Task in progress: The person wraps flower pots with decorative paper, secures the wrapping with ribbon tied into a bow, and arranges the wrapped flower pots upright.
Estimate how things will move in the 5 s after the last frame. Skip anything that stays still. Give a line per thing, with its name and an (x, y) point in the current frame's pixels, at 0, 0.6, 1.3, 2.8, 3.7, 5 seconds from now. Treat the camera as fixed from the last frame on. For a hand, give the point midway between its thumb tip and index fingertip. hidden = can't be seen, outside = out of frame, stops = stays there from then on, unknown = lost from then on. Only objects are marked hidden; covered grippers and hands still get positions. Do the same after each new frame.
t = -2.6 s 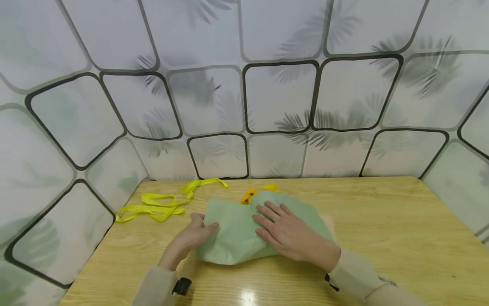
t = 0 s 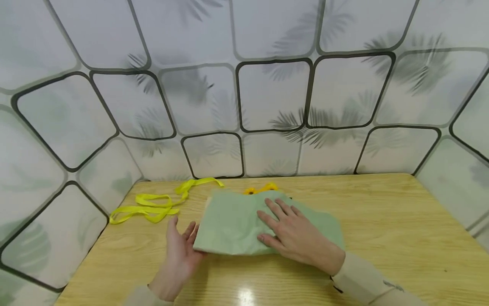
green wrapping paper: (266, 224) (266, 224) (275, 225) (283, 222) stops
left hand: (189, 215) (244, 228) (260, 225) (273, 226) (274, 225) (273, 232)
right hand: (258, 224) (258, 223) (260, 224) (277, 227) (291, 215) (278, 234)

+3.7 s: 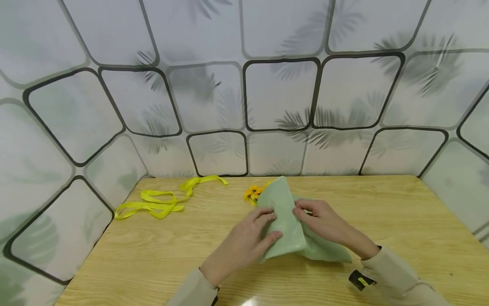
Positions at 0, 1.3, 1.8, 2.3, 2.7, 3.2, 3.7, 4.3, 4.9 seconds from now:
right hand: (296, 215) (283, 233) (283, 233) (315, 203) (326, 211) (323, 204) (305, 199) (300, 212) (291, 226)

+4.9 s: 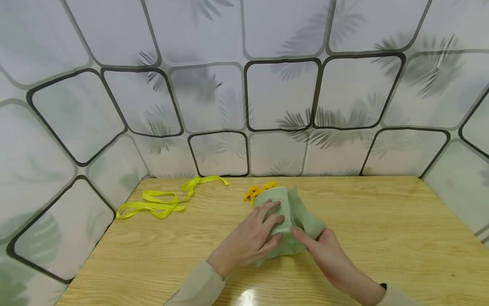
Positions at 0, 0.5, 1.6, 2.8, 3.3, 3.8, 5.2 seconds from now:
green wrapping paper: (286, 222) (289, 221) (277, 226) (269, 225) (270, 225) stops
left hand: (283, 226) (284, 225) (271, 200) (267, 203) (264, 202) (272, 213) (267, 235)
right hand: (292, 226) (302, 228) (287, 233) (275, 244) (275, 229) (276, 230) (280, 232)

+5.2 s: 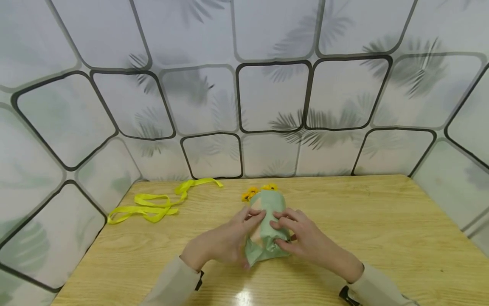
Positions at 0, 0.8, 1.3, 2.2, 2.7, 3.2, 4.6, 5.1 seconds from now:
left hand: (261, 236) (267, 228) (269, 228) (266, 231) (269, 235) (270, 237) (209, 179) (187, 181)

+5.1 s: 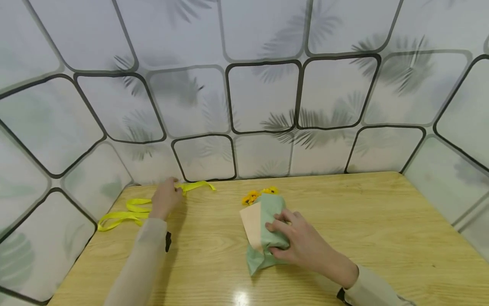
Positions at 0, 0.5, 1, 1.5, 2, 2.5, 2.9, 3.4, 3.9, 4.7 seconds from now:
yellow ribbon: (145, 208) (164, 214) (167, 216) (157, 212) (159, 213) (161, 215) (174, 218) (196, 205) (202, 207) (202, 207)
left hand: (180, 184) (183, 187) (187, 191) (205, 203) (201, 199) (227, 169) (258, 165) (291, 163) (253, 176) (252, 200)

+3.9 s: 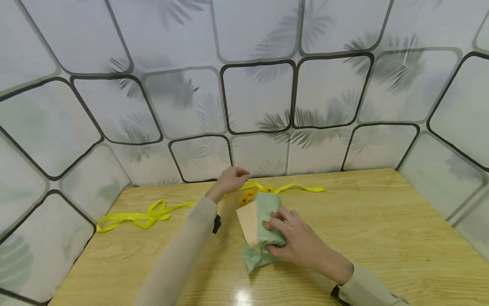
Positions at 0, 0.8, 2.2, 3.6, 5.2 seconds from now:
yellow ribbon: (187, 204) (187, 204) (187, 204) (213, 200) hidden
left hand: (249, 176) (248, 199) (273, 237) stops
right hand: (264, 236) (265, 236) (276, 229) (314, 191) unknown

